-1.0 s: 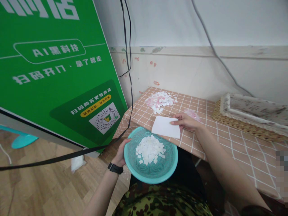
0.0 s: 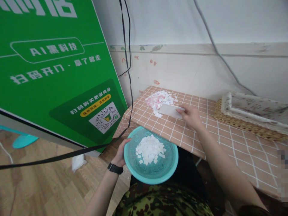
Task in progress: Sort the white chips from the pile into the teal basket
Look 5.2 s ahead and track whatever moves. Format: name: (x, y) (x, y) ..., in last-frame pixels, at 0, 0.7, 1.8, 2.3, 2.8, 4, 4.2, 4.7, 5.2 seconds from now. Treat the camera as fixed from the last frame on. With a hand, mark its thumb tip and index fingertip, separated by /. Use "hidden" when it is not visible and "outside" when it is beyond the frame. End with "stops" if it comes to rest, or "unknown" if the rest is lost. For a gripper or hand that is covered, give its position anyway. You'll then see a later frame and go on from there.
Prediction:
white plastic scraper card: (171, 111) (167, 112) (172, 112) (164, 115) (172, 113) (172, 112) (171, 113) (173, 111) (170, 115)
right hand: (178, 109)/(177, 108) (175, 112)/(172, 110) (178, 109)/(178, 108) (170, 113)/(170, 111) (178, 111)/(178, 109) (177, 110)/(177, 109) (176, 111)/(176, 110) (178, 109)/(178, 108) (177, 111)/(177, 111)

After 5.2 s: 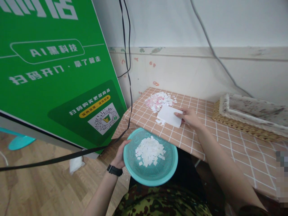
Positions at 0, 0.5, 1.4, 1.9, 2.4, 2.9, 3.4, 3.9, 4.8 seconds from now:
white plastic scraper card: (170, 116) (173, 116) (170, 119) (170, 122) (172, 121) (169, 123) (177, 110) (170, 113) (170, 108)
right hand: (176, 113)/(176, 113) (178, 114)/(180, 114) (175, 117)/(179, 116) (176, 119)/(179, 119) (178, 119)/(180, 118) (174, 121)/(176, 120) (182, 108)/(183, 108) (175, 111)/(175, 110) (176, 109)/(177, 106)

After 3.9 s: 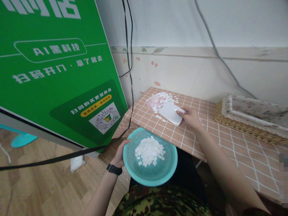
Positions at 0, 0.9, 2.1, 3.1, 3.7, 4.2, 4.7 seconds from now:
white plastic scraper card: (171, 113) (172, 109) (169, 111) (170, 105) (169, 105) (170, 108) (171, 106)
right hand: (177, 112)/(176, 110) (178, 109)/(178, 106) (176, 107)/(173, 106) (177, 103)/(176, 103) stops

